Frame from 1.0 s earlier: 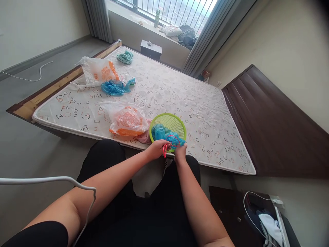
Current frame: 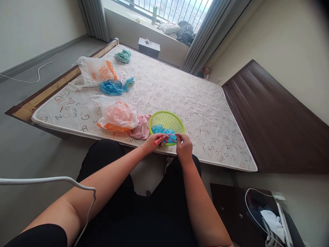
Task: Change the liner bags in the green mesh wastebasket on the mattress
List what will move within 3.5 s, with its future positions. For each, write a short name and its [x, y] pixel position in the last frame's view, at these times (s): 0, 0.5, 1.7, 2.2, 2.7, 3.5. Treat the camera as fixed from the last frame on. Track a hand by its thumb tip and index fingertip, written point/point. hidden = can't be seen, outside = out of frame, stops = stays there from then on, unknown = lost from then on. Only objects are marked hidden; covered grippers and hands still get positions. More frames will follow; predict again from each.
left hand: [166, 137]/[168, 138] [163, 132]/[163, 134] [167, 144]/[171, 143] [169, 145]/[171, 145] [164, 136]/[168, 137] [161, 130]/[162, 137]
right hand: [178, 135]/[174, 135] [161, 146]/[158, 147] [170, 135]/[171, 135] [171, 134]/[170, 139] [181, 133]/[180, 137] [176, 138]/[183, 129]

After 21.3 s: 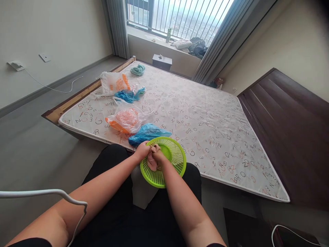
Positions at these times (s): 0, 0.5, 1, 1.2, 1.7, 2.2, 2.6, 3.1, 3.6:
pink cloth: [152, 160] [172, 136] [149, 129] stops
white plastic bag with orange print: [125, 118] [125, 118] [125, 118] [125, 118] [122, 117] [145, 122] [175, 129] [172, 144] [169, 143]
left hand: [152, 147]/[154, 145] [156, 143]/[157, 143] [157, 147]/[158, 145] [157, 147]/[158, 146] [137, 125]/[136, 121] unknown
right hand: [153, 152]/[150, 149] [175, 131]/[174, 122] [155, 131]/[153, 129] [166, 137]/[163, 135] [195, 190]/[195, 180] [195, 187]/[195, 177] [194, 171]/[211, 160] [178, 168]/[176, 163] [180, 157]/[173, 147]

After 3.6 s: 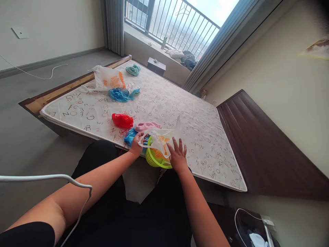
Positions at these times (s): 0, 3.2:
left hand: [143, 135]/[147, 134] [147, 141]/[150, 140]
right hand: [174, 155]/[168, 146] [169, 140]/[161, 141]

